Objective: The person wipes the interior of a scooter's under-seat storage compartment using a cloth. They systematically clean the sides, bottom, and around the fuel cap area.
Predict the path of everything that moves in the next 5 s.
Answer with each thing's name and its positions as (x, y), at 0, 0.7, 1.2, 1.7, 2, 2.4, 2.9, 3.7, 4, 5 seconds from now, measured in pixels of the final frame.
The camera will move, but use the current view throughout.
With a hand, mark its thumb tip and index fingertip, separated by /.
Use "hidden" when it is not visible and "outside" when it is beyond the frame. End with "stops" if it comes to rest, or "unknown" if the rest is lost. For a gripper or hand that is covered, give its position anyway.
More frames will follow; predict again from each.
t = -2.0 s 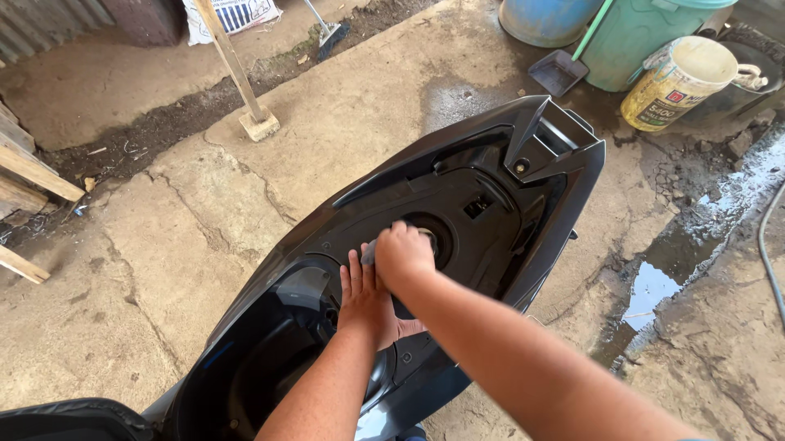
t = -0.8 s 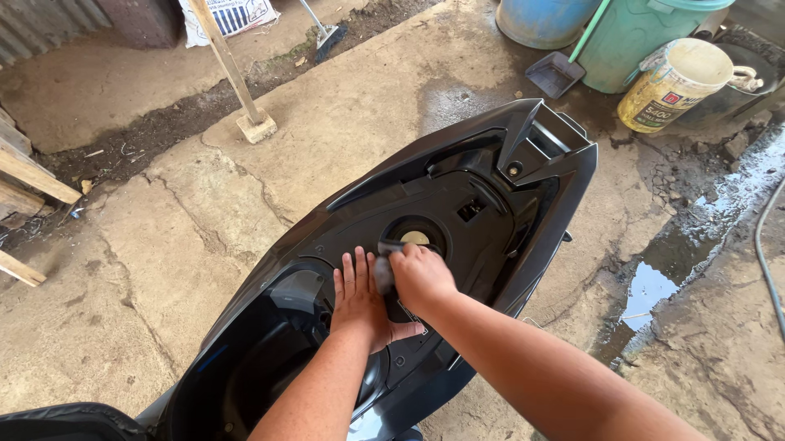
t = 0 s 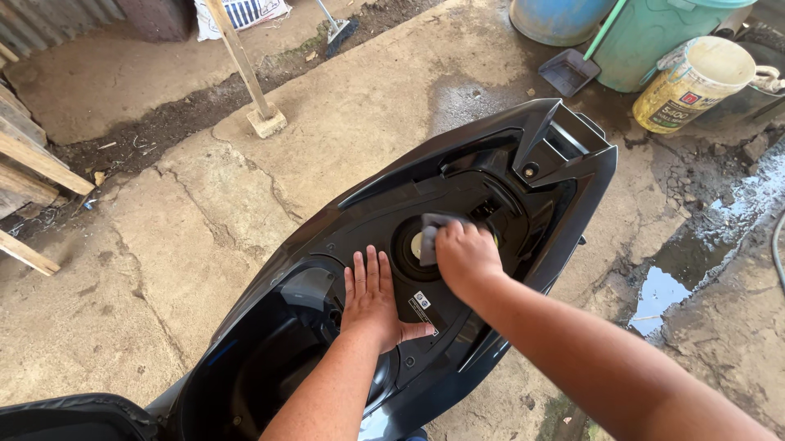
gray and yellow cloth: (430, 236) (388, 237) (413, 283) (392, 233) (420, 223) (458, 270) (425, 205) (444, 213) (452, 266) (448, 268)
left hand: (435, 337)/(380, 252) (434, 337)/(380, 254) (432, 337)/(380, 252) (435, 337)/(378, 251) (438, 337)/(375, 253) (434, 333)/(372, 252) (435, 333)/(371, 253) (435, 333)/(371, 253) (435, 334)/(371, 254) (424, 351)/(378, 253)
right hand: (448, 253)/(448, 239) (404, 240)/(404, 236) (437, 298)/(435, 284) (410, 240)/(410, 233) (441, 235)/(438, 229) (473, 290)/(469, 270) (441, 219)/(441, 209) (461, 231)/(464, 216) (475, 306)/(480, 275) (461, 306)/(470, 275)

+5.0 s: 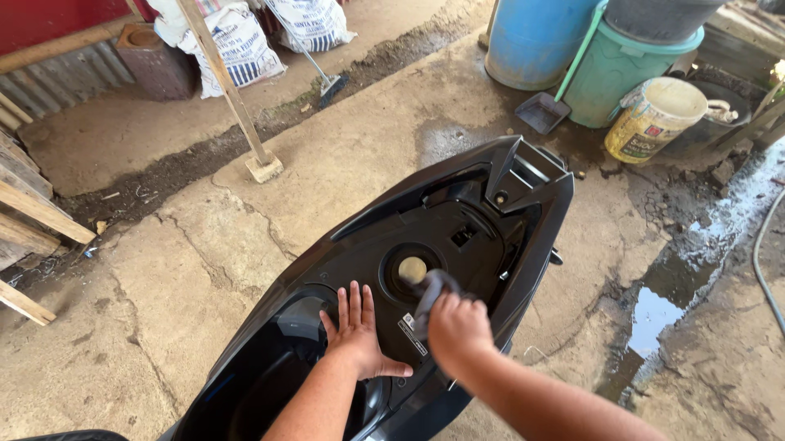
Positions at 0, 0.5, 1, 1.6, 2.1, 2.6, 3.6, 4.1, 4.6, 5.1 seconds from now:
gray and yellow cloth: (430, 298) (453, 280) (441, 292) (449, 264) (406, 350) (417, 312) (359, 303) (360, 286) (375, 256) (377, 244)
left hand: (409, 380)/(363, 286) (410, 378)/(367, 284) (401, 378)/(366, 285) (394, 366)/(355, 294) (381, 368)/(347, 290) (354, 357)/(339, 285) (309, 326)/(334, 279) (317, 326)/(328, 278) (306, 325)/(325, 274) (319, 332)/(325, 274)
right hand: (445, 334)/(452, 303) (469, 334)/(476, 285) (463, 330)/(465, 298) (465, 288)/(469, 263) (431, 368)/(425, 330) (428, 339)/(429, 296) (364, 324)/(358, 289) (367, 309)/(360, 276) (387, 268)/(383, 243) (377, 265)/(380, 231)

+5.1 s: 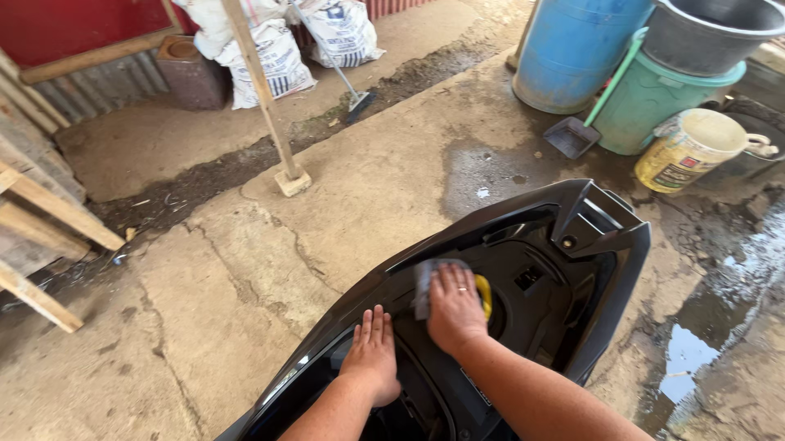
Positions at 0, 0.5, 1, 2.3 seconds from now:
gray and yellow cloth: (435, 283) (427, 282) (465, 262) (398, 294)
right hand: (436, 306)/(438, 269) (437, 295)/(436, 271) (460, 282)/(474, 254) (400, 314)/(398, 282)

